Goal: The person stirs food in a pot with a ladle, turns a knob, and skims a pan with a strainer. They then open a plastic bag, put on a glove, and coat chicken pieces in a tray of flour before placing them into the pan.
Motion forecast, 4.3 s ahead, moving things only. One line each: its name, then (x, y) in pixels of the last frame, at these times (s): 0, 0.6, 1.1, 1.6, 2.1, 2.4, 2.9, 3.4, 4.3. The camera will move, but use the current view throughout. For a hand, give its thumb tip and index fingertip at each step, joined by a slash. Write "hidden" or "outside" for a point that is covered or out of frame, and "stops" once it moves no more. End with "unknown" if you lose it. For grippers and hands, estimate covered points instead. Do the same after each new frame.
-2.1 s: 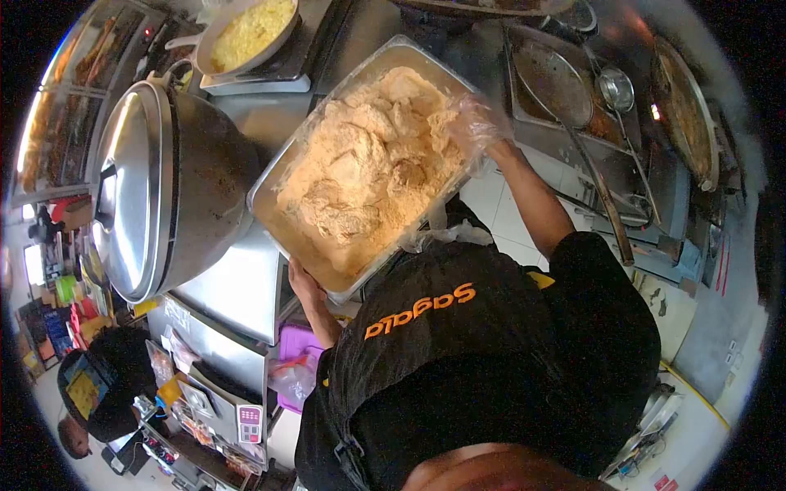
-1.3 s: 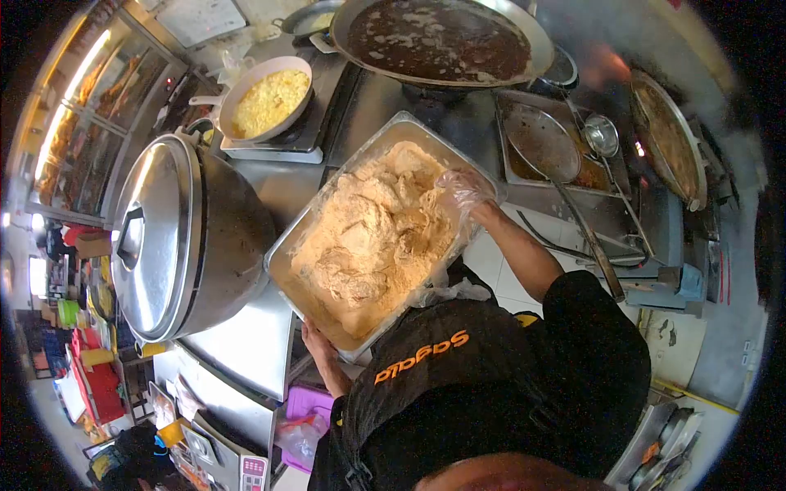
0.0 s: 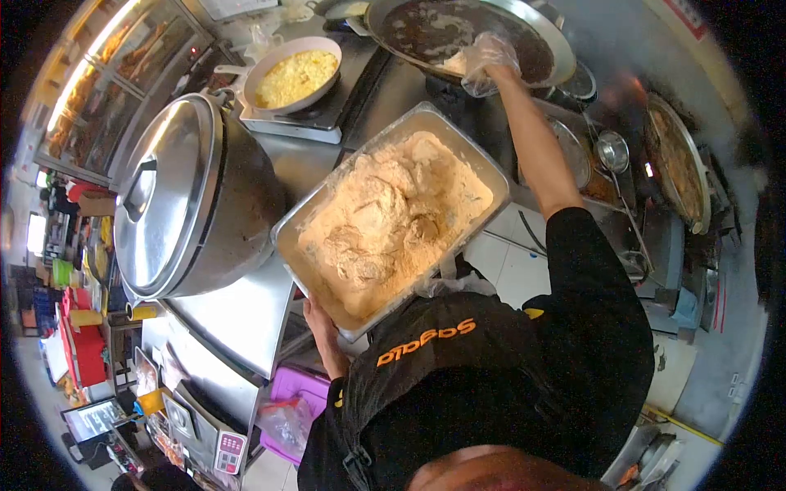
floured chicken piece: (422, 149) (427, 149) (430, 162) (456, 176) (445, 173) (434, 174) (434, 170) (433, 177) (451, 193)
right hand: (469, 54)/(477, 51) (439, 166)/(439, 153) (442, 157)/(439, 138) (454, 161)/(453, 151) (459, 169)/(460, 147) (454, 173)/(454, 157) (445, 166)/(438, 158) (438, 170)/(434, 156) (460, 168)/(460, 162)

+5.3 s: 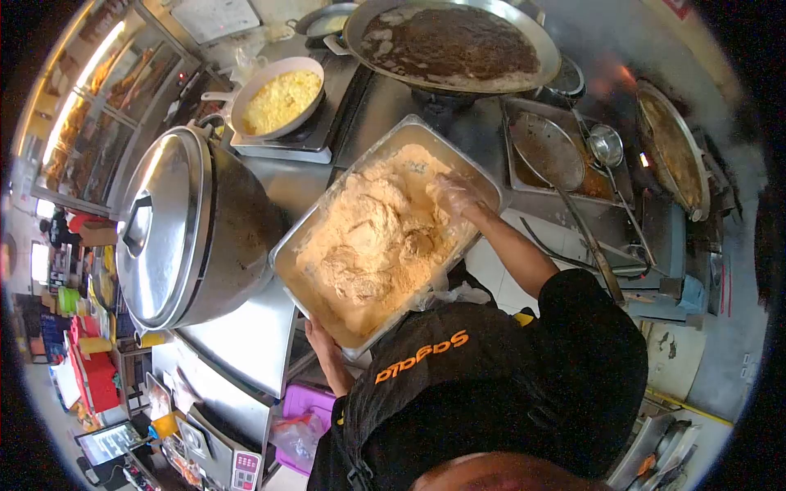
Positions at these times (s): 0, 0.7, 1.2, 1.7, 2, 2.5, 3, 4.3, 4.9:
floured chicken piece: (440, 199) (440, 203) (416, 61) (408, 63) (412, 63) hidden hidden hidden hidden
floured chicken piece: hidden hidden hidden (383, 190) (383, 190) (379, 194) (412, 204) stops
right hand: (444, 194)/(441, 187) (437, 176)/(433, 176) (413, 46)/(418, 30) (408, 44)/(400, 38) (403, 40)/(397, 34) (384, 199)/(381, 177) (416, 204)/(406, 193) (415, 178)/(412, 178) (420, 208)/(423, 196)

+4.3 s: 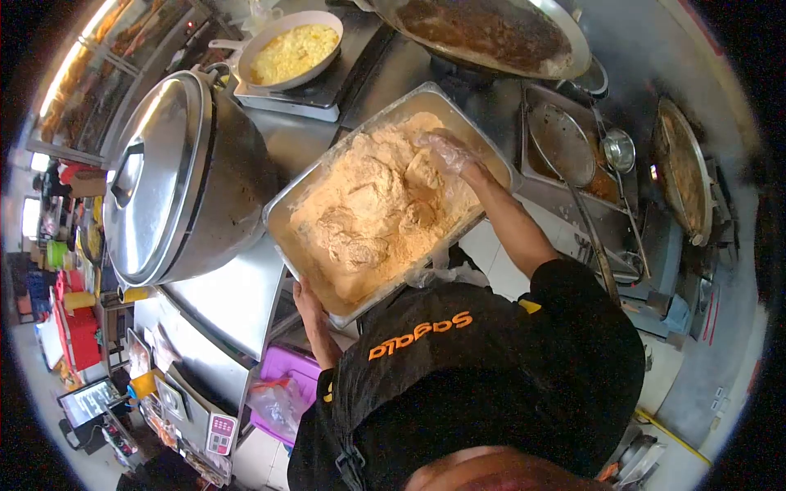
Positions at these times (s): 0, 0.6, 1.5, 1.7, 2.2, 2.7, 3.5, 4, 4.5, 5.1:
floured chicken piece: (426, 169) (426, 175) (436, 163) (440, 168) (449, 171) (507, 28) (557, 46) hidden hidden hidden
floured chicken piece: (419, 216) (419, 216) (419, 216) (419, 216) (419, 216) (419, 216) (419, 216) (419, 216) (416, 205) (403, 207)
right hand: (428, 147)/(424, 147) (428, 178)/(433, 167) (448, 166)/(449, 159) (450, 171)/(456, 161) (449, 166)/(455, 160) (534, 24)/(531, 24) (573, 29)/(578, 29) (439, 127)/(438, 128) (421, 211)/(415, 190) (413, 212)/(392, 195)

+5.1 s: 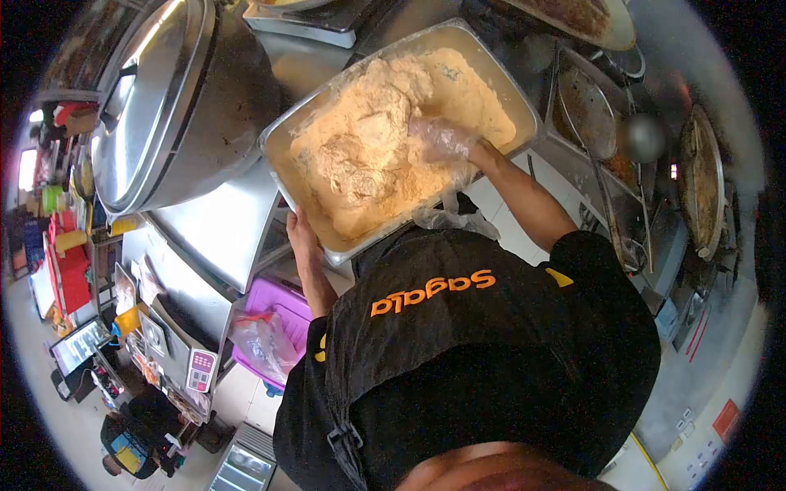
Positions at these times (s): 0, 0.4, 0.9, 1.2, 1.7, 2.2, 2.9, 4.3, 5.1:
floured chicken piece: (418, 141) (440, 119) (465, 115) (470, 117) (460, 99) (461, 104) (469, 94) outside hidden
right hand: (428, 147)/(407, 126) (451, 131)/(443, 112) (483, 119)/(475, 98) (482, 106)/(481, 77) (471, 103)/(465, 87) (474, 92)/(466, 84) (478, 97)/(476, 80) outside (413, 82)/(409, 63)

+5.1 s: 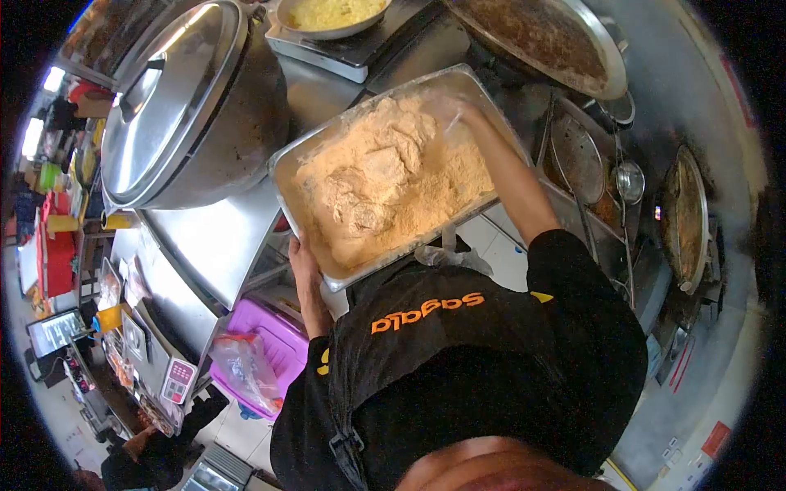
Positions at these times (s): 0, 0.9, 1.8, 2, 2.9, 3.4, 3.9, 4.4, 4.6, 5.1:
floured chicken piece: (422, 123) (449, 143) (463, 142) (471, 145) (457, 135) (457, 140) (534, 18) (547, 12) (548, 22) hidden
right hand: (420, 123)/(418, 105) (456, 148)/(452, 125) (469, 143)/(474, 135) (473, 147)/(476, 143) (469, 121)/(465, 122) (462, 135)/(466, 133) (564, 16)/(558, 6) (542, 6)/(548, 7) (543, 2)/(550, 0) (428, 140)/(430, 125)

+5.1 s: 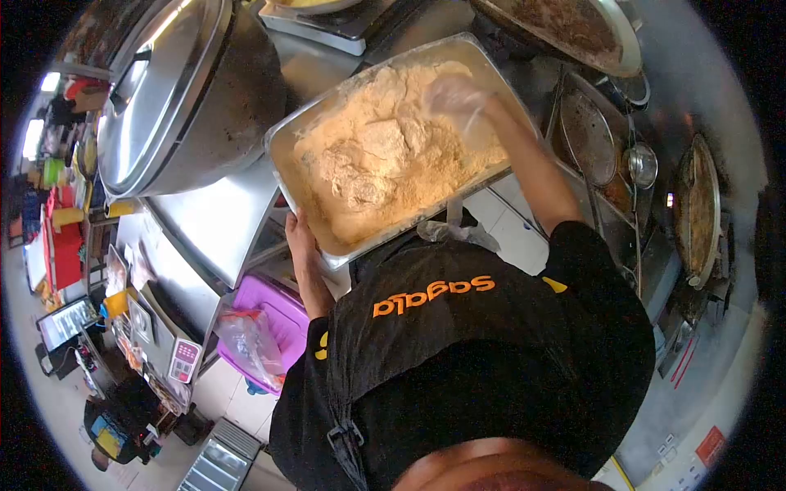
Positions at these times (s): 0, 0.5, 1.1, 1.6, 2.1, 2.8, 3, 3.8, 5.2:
metal tray of flour: (398, 147) (398, 149) (395, 153) (394, 152) (394, 154) (404, 143) (406, 145) (410, 136) (390, 153)
floured chicken piece: (382, 141) (382, 141) (382, 141) (382, 140) (428, 116) (467, 103) (512, 36) outside hidden
right hand: (429, 110)/(431, 94) (409, 146)/(406, 117) (448, 112)/(447, 90) (391, 136)/(380, 125) (436, 106)/(434, 95) (481, 91)/(471, 71) (538, 32)/(521, 17) (577, 0)/(583, 4) (390, 131)/(394, 121)

